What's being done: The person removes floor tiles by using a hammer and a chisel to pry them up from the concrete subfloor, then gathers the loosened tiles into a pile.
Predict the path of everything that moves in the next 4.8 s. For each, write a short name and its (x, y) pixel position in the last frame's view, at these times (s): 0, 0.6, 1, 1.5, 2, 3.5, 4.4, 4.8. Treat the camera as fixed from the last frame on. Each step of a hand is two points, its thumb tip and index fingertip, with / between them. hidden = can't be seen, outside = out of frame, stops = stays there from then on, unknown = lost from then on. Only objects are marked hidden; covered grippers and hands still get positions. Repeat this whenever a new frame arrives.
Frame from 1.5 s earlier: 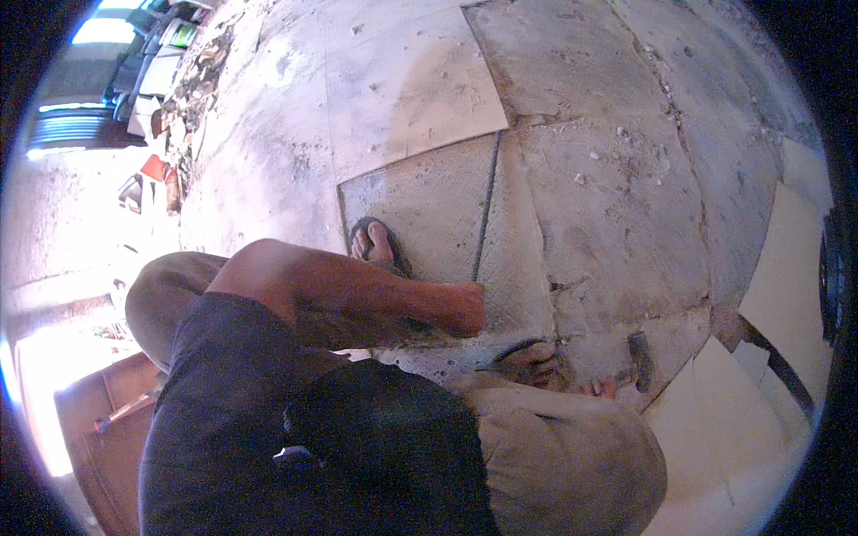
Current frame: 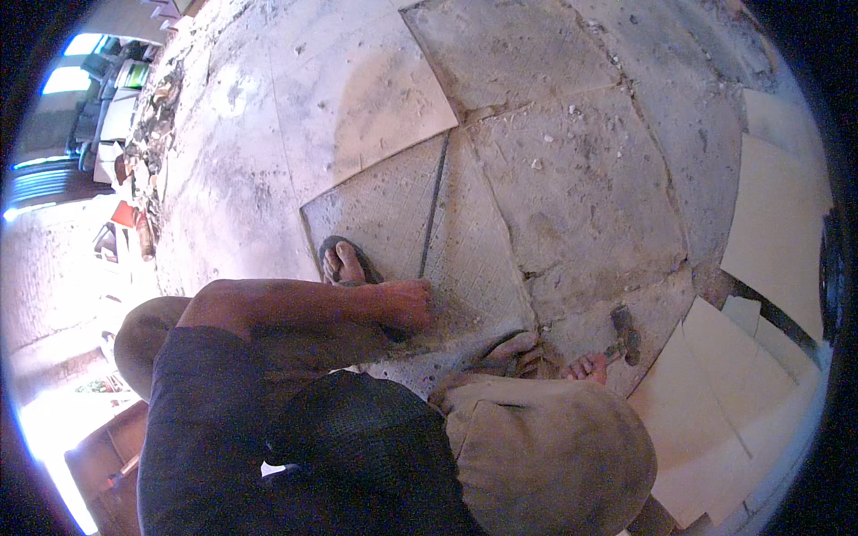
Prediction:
long steel chisel: (433, 212) (424, 198) (403, 205) (382, 170) (382, 171) (488, 207) (553, 180) (551, 135)
hammer with black and orange handle: (606, 356) (618, 351) (617, 351) (629, 350) (626, 340) (589, 360) (586, 366) (589, 352)
left hand: (415, 321)/(414, 317) (396, 308)/(426, 278) (368, 284)/(385, 239) (271, 203)/(270, 172) (339, 222)/(329, 212) (506, 286)/(523, 283) (618, 223)/(623, 217) (627, 145)/(627, 142)
right hand: (594, 357)/(587, 355) (594, 363)/(590, 361) (593, 365)/(590, 365) (579, 368)/(584, 366) (597, 359)/(594, 362) (590, 357)/(582, 369) (582, 362)/(571, 372) (582, 352)/(573, 364)

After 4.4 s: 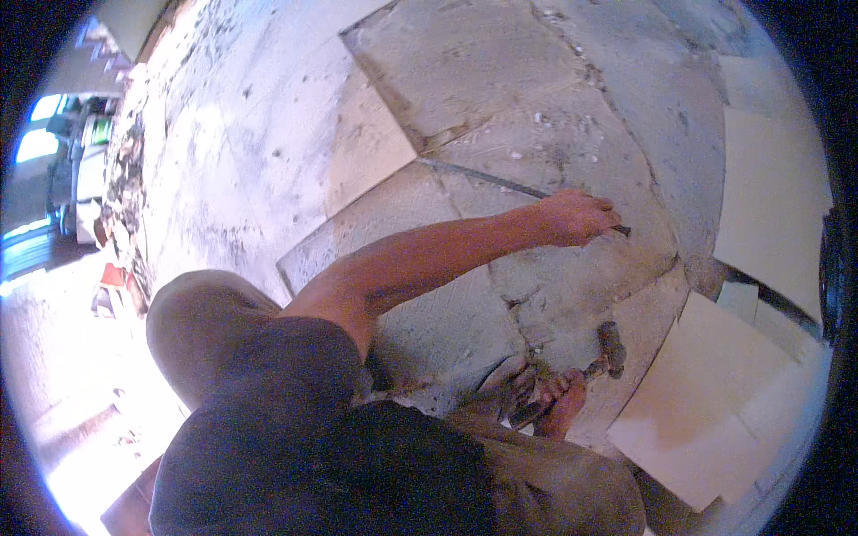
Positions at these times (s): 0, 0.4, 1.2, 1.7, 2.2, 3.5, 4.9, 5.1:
long steel chisel: (526, 190) (517, 139) (503, 230) (426, 255) (364, 239) (402, 256) (510, 228) (479, 241)
hammer with black and orange handle: (583, 375) (584, 363) (584, 372) (585, 369) (604, 356) (606, 356) (584, 359) (584, 357)
left hand: (598, 231)/(604, 223) (599, 142)/(600, 137) (576, 321)/(555, 296) (426, 370)/(423, 352) (333, 311)/(346, 294) (382, 367)/(377, 360) (586, 298)/(588, 311) (537, 334)/(535, 340)
right hand: (579, 371)/(569, 383) (577, 363)/(569, 377) (576, 366)/(569, 368) (579, 359)/(575, 369) (581, 355)/(574, 361) (572, 357)/(563, 367) (571, 353)/(564, 358) (574, 355)/(567, 361)

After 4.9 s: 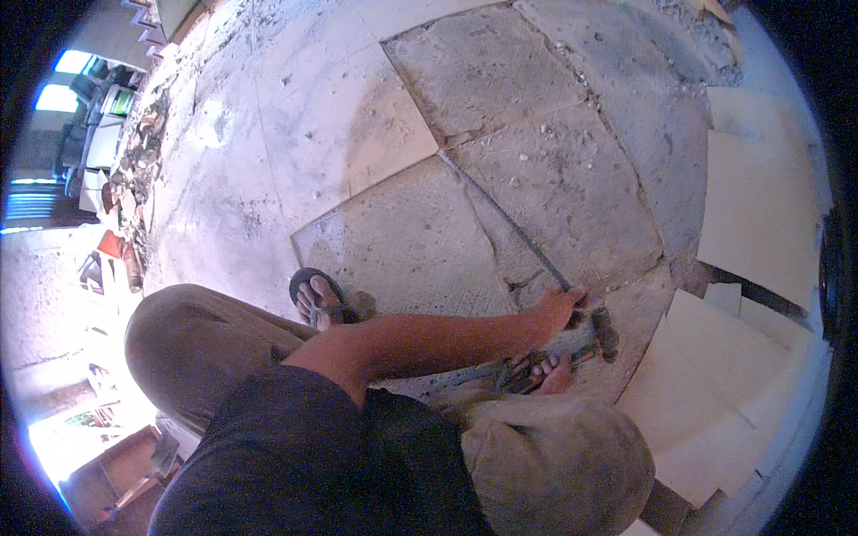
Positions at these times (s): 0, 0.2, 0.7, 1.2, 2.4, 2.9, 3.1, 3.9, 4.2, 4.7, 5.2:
long steel chisel: (512, 228) (482, 239) (398, 229) (360, 221) (545, 196) (530, 95) (520, 85) (504, 74) (494, 74) (488, 70) (496, 72)
hammer with black and orange handle: (576, 356) (576, 356) (581, 360) (585, 358) (585, 356) (566, 363) (571, 350) (670, 92) (663, 109) (643, 120) (621, 115)
left hand: (580, 289)/(582, 302) (533, 326)/(530, 334) (351, 325)/(345, 326) (294, 282)/(290, 280) (614, 227)/(616, 236) (621, 143)/(625, 149) (600, 108)/(604, 114) (581, 61)/(576, 64) (569, 63)/(567, 67) (562, 69)/(564, 71) (564, 70)/(564, 72)
right hand: (564, 350)/(557, 356) (567, 354)/(559, 360) (565, 352)/(555, 355) (564, 353)/(555, 358) (570, 351)/(562, 357) (551, 355)/(550, 363) (557, 346)/(557, 353) (668, 73)/(664, 83) (657, 95)/(654, 110) (637, 106)/(636, 122) (615, 106)/(620, 120)

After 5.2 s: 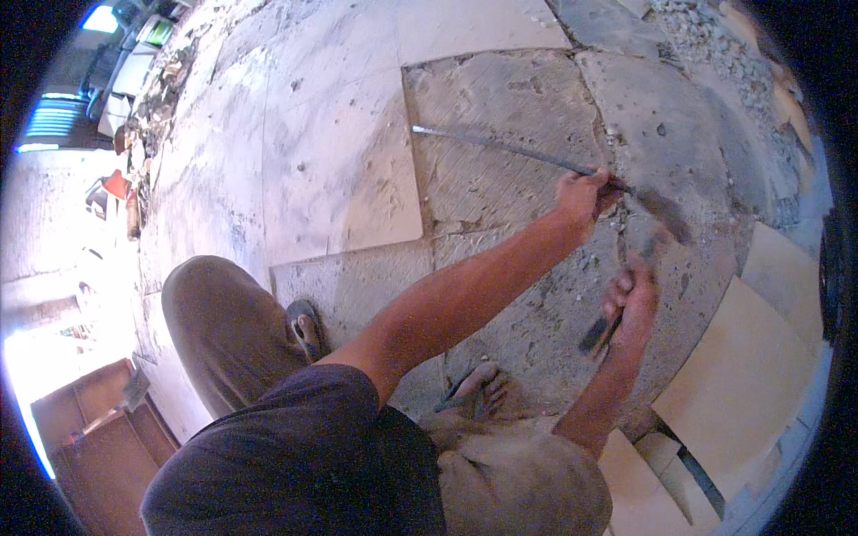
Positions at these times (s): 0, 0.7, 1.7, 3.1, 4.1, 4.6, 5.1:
hammer with black and orange handle: (635, 275) (672, 292) (643, 264) (679, 261) (634, 248) (628, 260) (631, 251)
left hand: (603, 175)/(603, 177) (601, 165)/(612, 171) (590, 149)/(599, 155) (590, 155)/(598, 161) (581, 155)/(590, 162) (579, 157)/(587, 166) (574, 156)/(582, 164)
right hand: (634, 261)/(631, 278) (675, 263)/(669, 275) (652, 249)/(644, 257) (679, 235)/(675, 242) (639, 236)/(636, 241) (633, 248)/(631, 257) (635, 243)/(632, 248)

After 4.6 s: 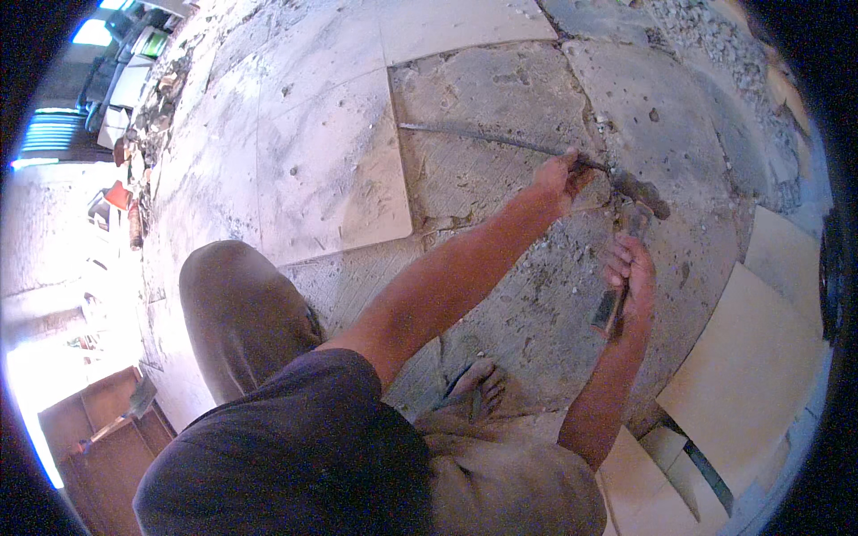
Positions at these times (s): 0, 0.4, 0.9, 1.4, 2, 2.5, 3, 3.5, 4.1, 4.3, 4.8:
long steel chisel: (509, 141) (508, 140) (506, 139) (505, 146) (497, 127) (360, 53) (199, 120) (115, 190) (247, 144) (364, 160) (426, 134)
hammer with black and orange handle: (626, 251) (629, 242) (639, 249) (657, 251) (635, 266) (588, 290) (586, 282) stops
left hand: (573, 148)/(581, 156) (568, 147)/(575, 155) (565, 144)/(574, 150) (572, 156)/(578, 162) (565, 125)/(573, 135) outside unknown
right hand: (631, 238)/(629, 247) (632, 233)/(630, 238) (644, 235)/(638, 242) (656, 233)/(654, 238) (628, 263)/(629, 267) (539, 253)/(571, 235) (385, 220)/(422, 194) (403, 206)/(428, 205) (306, 163)/(312, 168) (381, 181)/(379, 189) (438, 163)/(434, 172)

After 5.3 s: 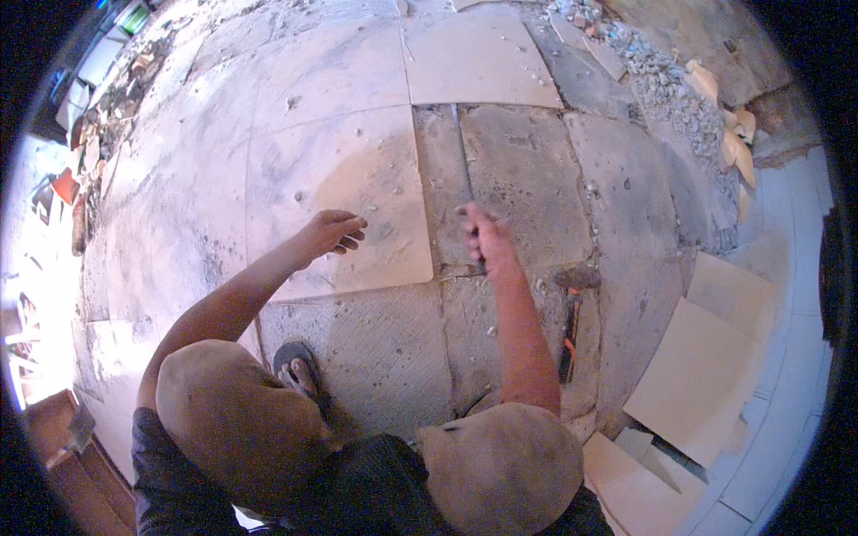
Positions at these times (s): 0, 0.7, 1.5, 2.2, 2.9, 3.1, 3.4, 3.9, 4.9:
long steel chisel: (468, 181) (495, 149) (506, 149) (514, 277) stops
square beige floor tile: (476, 60) (488, 33) (496, 42) (481, 95) (556, 104) (635, 142) (724, 266) (718, 337) (723, 376)
left hand: (361, 219)/(364, 227) (358, 177)/(359, 184) (436, 40)/(442, 40) (494, 164)/(494, 168) (615, 286)/(605, 234) (591, 251)/(583, 215) (582, 212)/(574, 188) (549, 212)/(545, 197) (564, 263)/(564, 249)
right hand: (471, 203)/(462, 211) (496, 176)/(493, 204) (506, 185)/(504, 213) (564, 269)/(577, 254) (607, 93)/(618, 81) (737, 140)/(753, 139) (794, 282)/(803, 289) (764, 346)/(772, 358) (741, 400)/(752, 398)

